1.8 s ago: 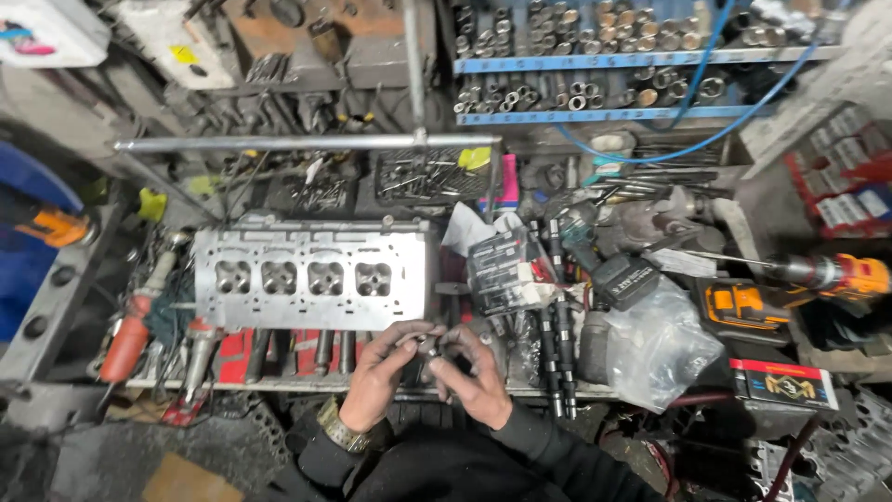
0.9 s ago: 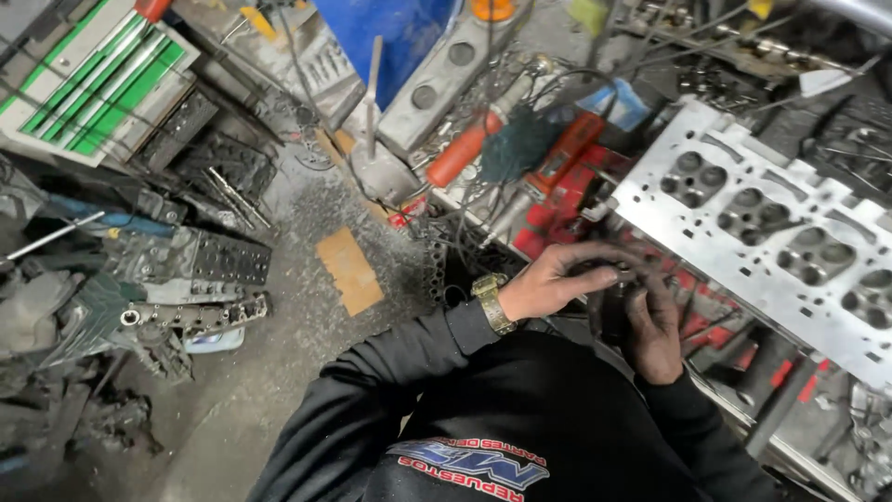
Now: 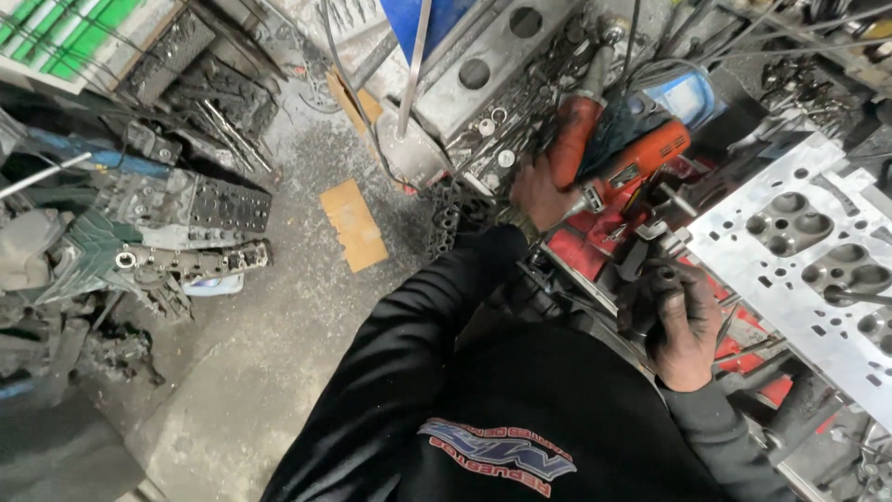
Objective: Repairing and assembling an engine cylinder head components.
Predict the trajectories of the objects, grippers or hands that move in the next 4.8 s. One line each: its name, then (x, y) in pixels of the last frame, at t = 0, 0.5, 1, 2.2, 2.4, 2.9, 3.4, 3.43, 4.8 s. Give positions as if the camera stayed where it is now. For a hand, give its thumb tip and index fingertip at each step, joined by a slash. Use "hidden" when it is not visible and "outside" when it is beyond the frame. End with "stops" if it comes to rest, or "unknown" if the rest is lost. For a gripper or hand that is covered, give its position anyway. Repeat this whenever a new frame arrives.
cylindrical steel grinding stone holder: (652, 296) (672, 293) (667, 292) (671, 303) (662, 312) (653, 320) (631, 322) stops
red-orange power tool with metal head: (574, 132) (584, 141) (583, 144) (545, 96) (490, 118) stops
dark teal rag: (613, 128) (613, 128) (613, 128) (613, 128) (618, 129) (564, 83) (508, 35) (511, 35) (552, 65)
left hand: (574, 185)/(544, 162) (579, 195)/(550, 159) (580, 196)/(556, 170) (525, 141)/(534, 118) (573, 163)/(592, 123) (632, 26)/(616, 4) (595, 83)/(617, 74) (593, 86)/(617, 79) (616, 190)/(599, 157)
right hand: (670, 296)/(651, 276) (695, 284)/(673, 266) (691, 286)/(670, 276) (693, 298)/(669, 270) (679, 309)/(660, 283) (679, 317)/(659, 293) (656, 319)/(641, 300) stops

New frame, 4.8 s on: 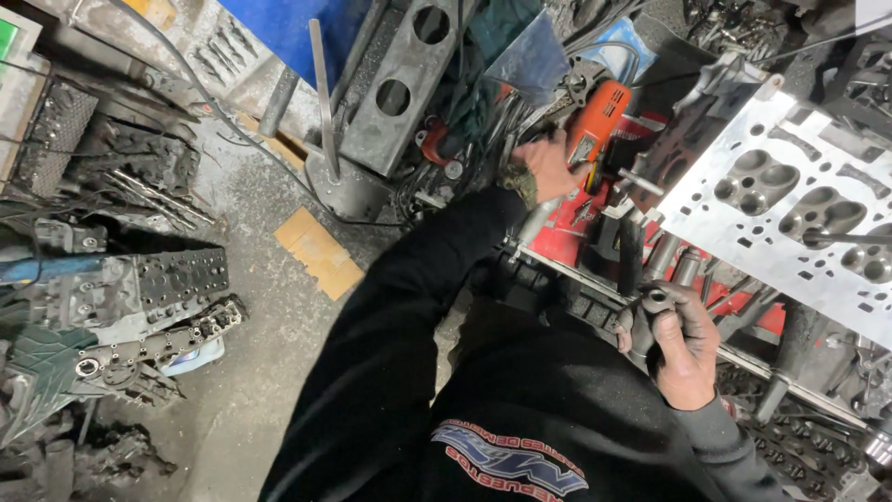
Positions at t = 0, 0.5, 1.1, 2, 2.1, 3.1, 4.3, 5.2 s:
cylindrical steel grinding stone holder: (648, 318) (640, 321) (639, 318) (651, 330) (655, 341) (692, 398) (801, 390) outside
orange straight die grinder: (588, 137) (562, 99) (487, 139) (320, 18) (329, 19) (339, 64) stops
small clear plastic parts bag: (530, 59) (532, 77) (553, 158) (561, 198) stops
left hand: (582, 167)/(556, 136) (554, 145)/(532, 132) (479, 207)/(486, 151) (379, 23)/outside (385, 35)/(311, 10) (676, 333)/(699, 338) (828, 348)/(821, 356) outside
right hand: (668, 315)/(647, 296) (659, 317)/(639, 299) (653, 314)/(636, 297) (667, 328)/(649, 305) (668, 332)/(650, 309) (718, 435)/(724, 399) outside outside

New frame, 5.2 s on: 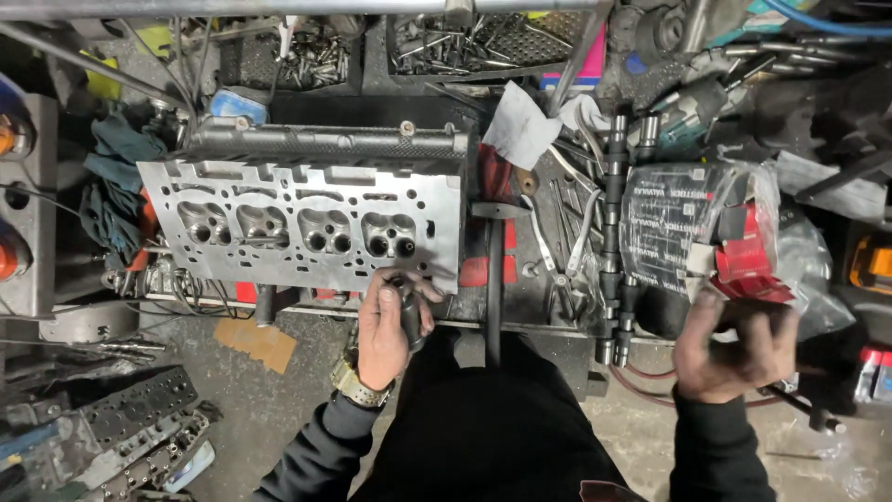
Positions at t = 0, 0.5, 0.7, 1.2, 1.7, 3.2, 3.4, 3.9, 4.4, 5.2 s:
cylindrical steel grinding stone holder: (408, 312) (391, 283) (395, 280) (397, 281) (395, 282) (348, 323) (325, 327) (273, 324) (288, 360) (452, 330)
bagged black and red valve boxes: (697, 234) (682, 219) stops
white paper slip: (520, 127) (509, 131) (503, 206) (568, 208) (549, 194) stops
left hand: (387, 284)/(416, 274) (354, 262)/(397, 259) (357, 261)/(399, 261) (363, 262)/(402, 259) (363, 261)/(401, 252) (304, 344)/(318, 324) (276, 344)/(287, 309) (238, 332)/(242, 296) (222, 257)/(249, 269) outside
right hand: (716, 290)/(744, 303) (520, 143)/(530, 125) (511, 211)/(524, 210) (563, 227)/(562, 204) (534, 230)/(548, 199) (390, 319)/(399, 283) (357, 321)/(376, 274) (303, 324)/(304, 299) (285, 341)/(274, 333) (454, 319)/(442, 299)

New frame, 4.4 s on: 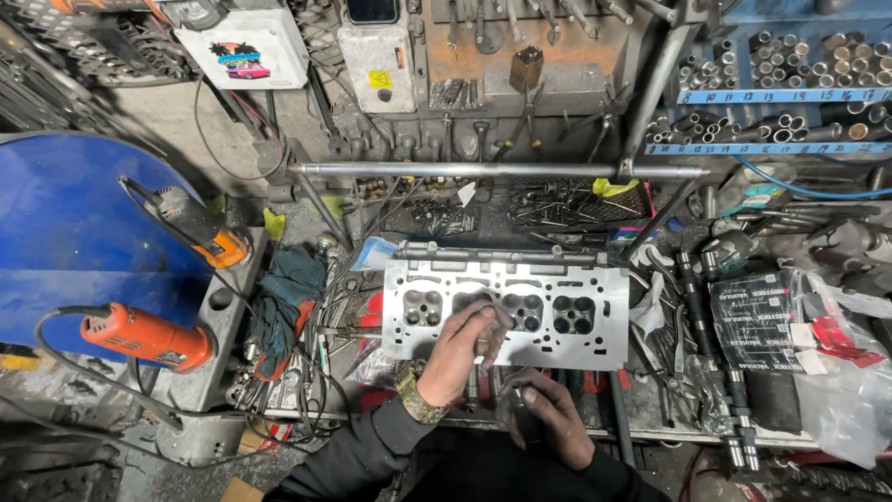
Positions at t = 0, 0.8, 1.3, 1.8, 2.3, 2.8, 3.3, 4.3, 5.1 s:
cylindrical steel grinding stone holder: (524, 414) (637, 401) (645, 378) (652, 358) (686, 249) (638, 264) (638, 309) (615, 335) (548, 257)
thin steel pilot rod: (488, 332) hidden hidden hidden (616, 196) (565, 243) (561, 93) hidden hidden
left hand: (489, 316)/(511, 324) (540, 53)/(525, 56) (560, 35)/(544, 47) (556, 38)/(535, 45) (632, 203)/(643, 173) (597, 258)/(610, 229) (564, 85)/(564, 88) (539, 45)/(535, 48) (559, 252)/(548, 225)
right hand: (526, 393)/(505, 392) (638, 389)/(620, 375) unknown

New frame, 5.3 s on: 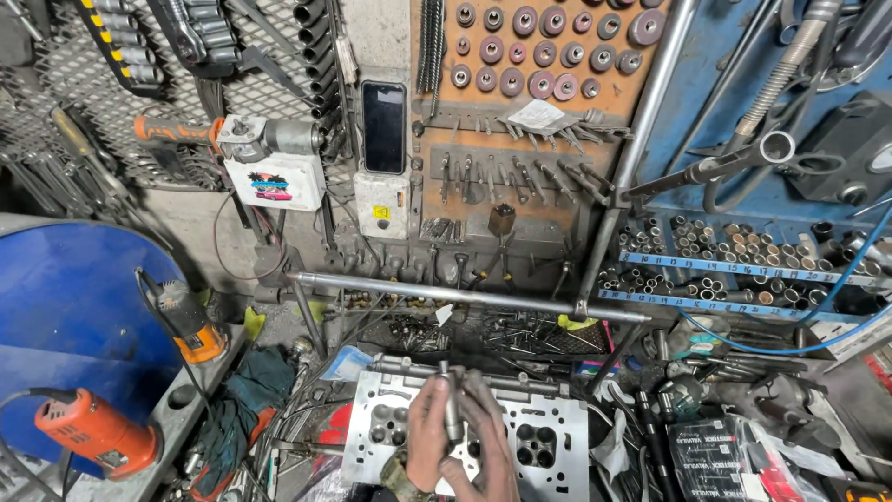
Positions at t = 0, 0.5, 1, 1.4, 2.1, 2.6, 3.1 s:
cylindrical steel grinding stone holder: (452, 410) (419, 390) (393, 401) (392, 402) (398, 401) (404, 405) (408, 405)
left hand: (445, 387)/(461, 373) (408, 369)/(430, 358) (400, 390)/(412, 380) (408, 398)/(422, 395) (411, 398)/(422, 394) (418, 399)/(429, 396) (94, 420)/(104, 432)
right hand: (444, 463)/(457, 394) (501, 428)/(501, 416) (503, 308)/(515, 300) (466, 106)/(481, 87) (474, 61)/(489, 51) (473, 62)/(493, 41) (461, 58)/(473, 33)

